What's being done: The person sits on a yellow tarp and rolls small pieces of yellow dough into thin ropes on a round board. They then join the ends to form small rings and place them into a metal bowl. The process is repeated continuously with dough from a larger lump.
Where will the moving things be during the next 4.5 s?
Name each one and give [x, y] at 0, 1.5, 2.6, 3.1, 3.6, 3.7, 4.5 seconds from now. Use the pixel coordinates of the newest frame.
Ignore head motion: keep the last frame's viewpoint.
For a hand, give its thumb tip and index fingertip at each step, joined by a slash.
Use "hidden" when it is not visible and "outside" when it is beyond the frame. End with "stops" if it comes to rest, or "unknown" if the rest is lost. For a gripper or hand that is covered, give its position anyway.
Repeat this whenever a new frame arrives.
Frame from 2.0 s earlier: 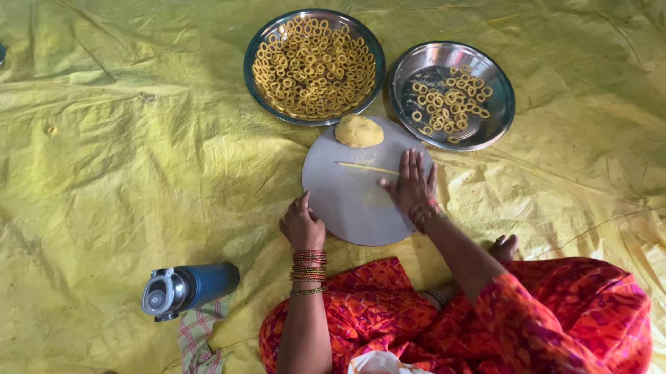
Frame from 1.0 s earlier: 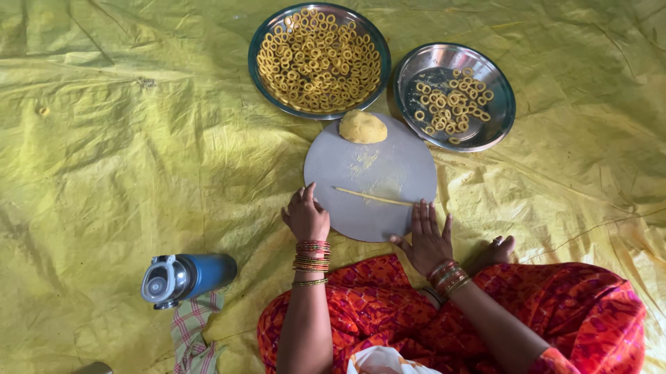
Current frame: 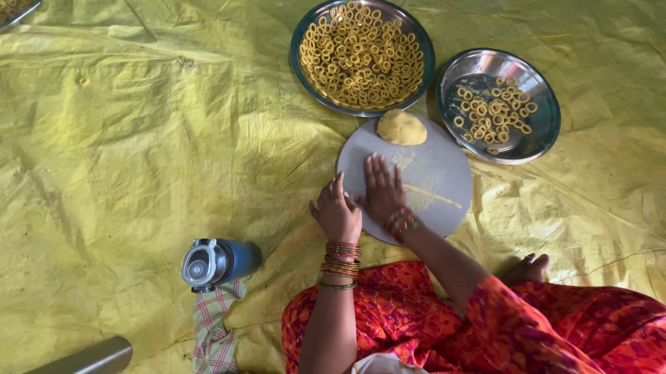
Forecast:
thin yellow dough rope: [412, 189] [409, 190] [410, 181] [406, 200] [403, 209] [404, 203] [417, 172]
right hand: [355, 192]/[370, 156] [357, 197]/[379, 161] [373, 184]/[401, 155] [375, 227]/[403, 192] [374, 245]/[399, 207] [376, 234]/[401, 198] [396, 178]/[428, 153]

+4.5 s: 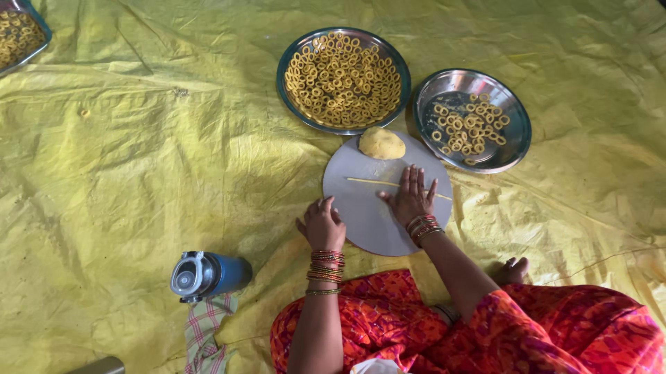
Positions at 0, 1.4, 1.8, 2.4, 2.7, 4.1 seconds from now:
thin yellow dough rope: [400, 186] [397, 200] [393, 206] [388, 224] [384, 227] [379, 212]
left hand: [334, 212]/[331, 199] [334, 213]/[332, 200] [336, 213]/[333, 199] [339, 217]/[343, 210] [333, 210]/[335, 209] [328, 202]/[326, 196]
right hand: [380, 193]/[408, 168] [358, 205]/[384, 175] [355, 222]/[379, 189] [393, 243]/[395, 217] [411, 239]/[414, 220] [369, 222]/[393, 192]

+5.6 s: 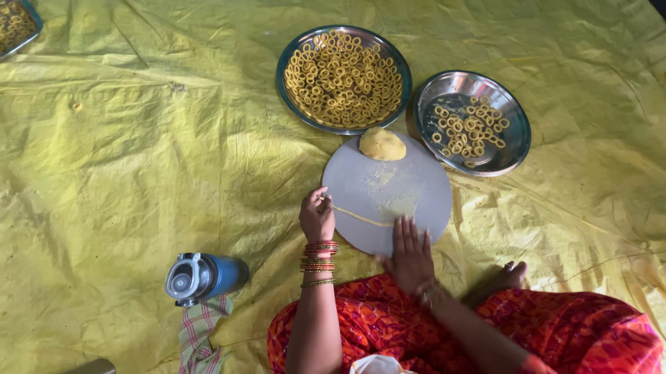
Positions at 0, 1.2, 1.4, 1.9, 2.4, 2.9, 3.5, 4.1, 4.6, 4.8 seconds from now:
thin yellow dough rope: [377, 223] [381, 211] [381, 197] [379, 209] [380, 200] [384, 186] [383, 209] [378, 205] [379, 203] [387, 202]
left hand: [328, 195]/[323, 186] [326, 195]/[322, 188] [326, 195]/[322, 188] [327, 196]/[323, 188] [327, 196]/[322, 188] [326, 196]/[321, 187] [330, 207]/[322, 193] [323, 206]/[322, 206] [331, 212]/[326, 203] [349, 214]/[348, 204]
right hand: [378, 250]/[402, 216] [384, 245]/[410, 213] [390, 208]/[415, 182] [387, 240]/[413, 209] [393, 243]/[420, 215] [399, 209]/[426, 184] [441, 199]/[452, 178] [426, 210]/[435, 204] [428, 209]/[430, 205] [434, 199]/[430, 198]

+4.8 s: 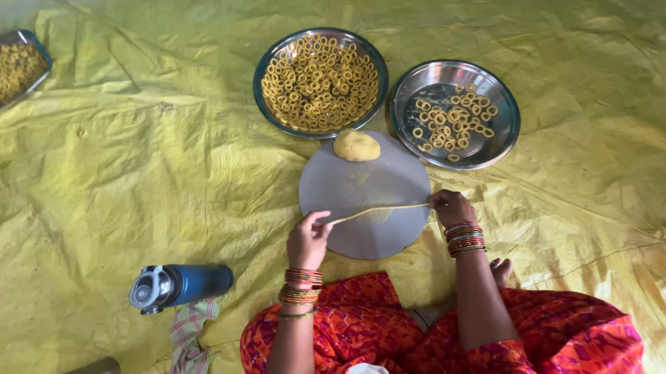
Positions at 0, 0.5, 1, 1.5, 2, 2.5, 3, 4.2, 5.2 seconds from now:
thin yellow dough rope: [375, 209] [382, 210] [380, 207] [379, 215] [378, 216] [378, 216] [379, 221] stops
left hand: [329, 225]/[327, 215] [339, 223]/[341, 213] [350, 219]/[348, 205] [345, 217]/[344, 205] [346, 218]/[345, 206] [347, 223]/[347, 213] stops
right hand: [432, 201]/[429, 200] [434, 201]/[431, 200] [357, 229]/[352, 207] [354, 224]/[353, 213] [354, 226]/[352, 216] [355, 226]/[354, 216] [364, 218]/[360, 211] [363, 225]/[356, 219] [355, 230]/[360, 219]

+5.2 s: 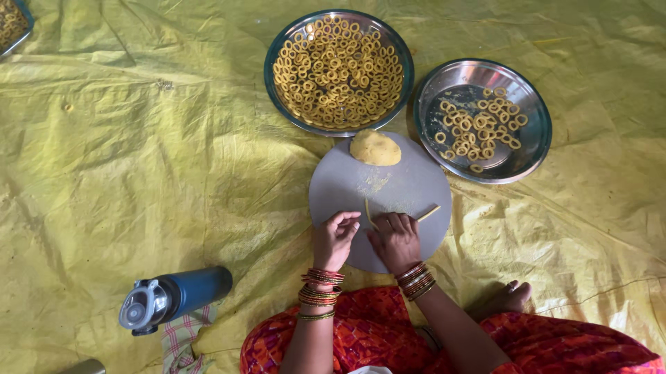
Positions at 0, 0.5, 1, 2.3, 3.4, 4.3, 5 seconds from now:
thin yellow dough rope: [400, 224] [394, 220] [396, 220] [389, 216] stops
right hand: [368, 231]/[374, 219] [384, 229]/[380, 222] [383, 224]/[377, 213] [372, 230]/[369, 222] [387, 215]/[375, 211] [404, 210]/[396, 212] [376, 228]/[373, 219]

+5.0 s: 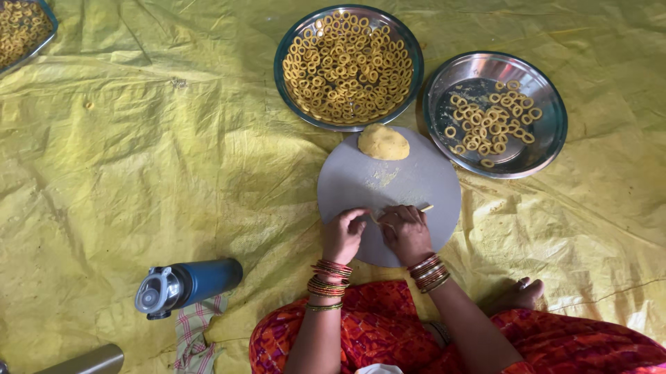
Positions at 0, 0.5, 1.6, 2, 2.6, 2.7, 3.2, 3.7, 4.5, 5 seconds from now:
thin yellow dough rope: [398, 218] [393, 215] [384, 217] [384, 216] [384, 219] [384, 219] [381, 210] [380, 208] [380, 208] [380, 218]
small yellow dough ring: hidden hidden hidden hidden hidden hidden [361, 215] [377, 220] hidden hidden
left hand: [365, 221]/[367, 210] [376, 227]/[379, 217] [368, 213]/[367, 204] [369, 216]/[368, 206] [372, 222]/[371, 209] [373, 221]/[370, 209] [366, 218]/[360, 204] [373, 221]/[372, 206] [369, 218]/[367, 210] [368, 222]/[375, 209]
right hand: [384, 227]/[380, 218] [394, 221]/[388, 209] [378, 226]/[375, 218] [377, 227]/[376, 221] [378, 227]/[377, 221] [381, 225]/[378, 218] [393, 216]/[388, 197] [393, 216]/[383, 213] [390, 221]/[400, 202] [394, 226]/[391, 219]

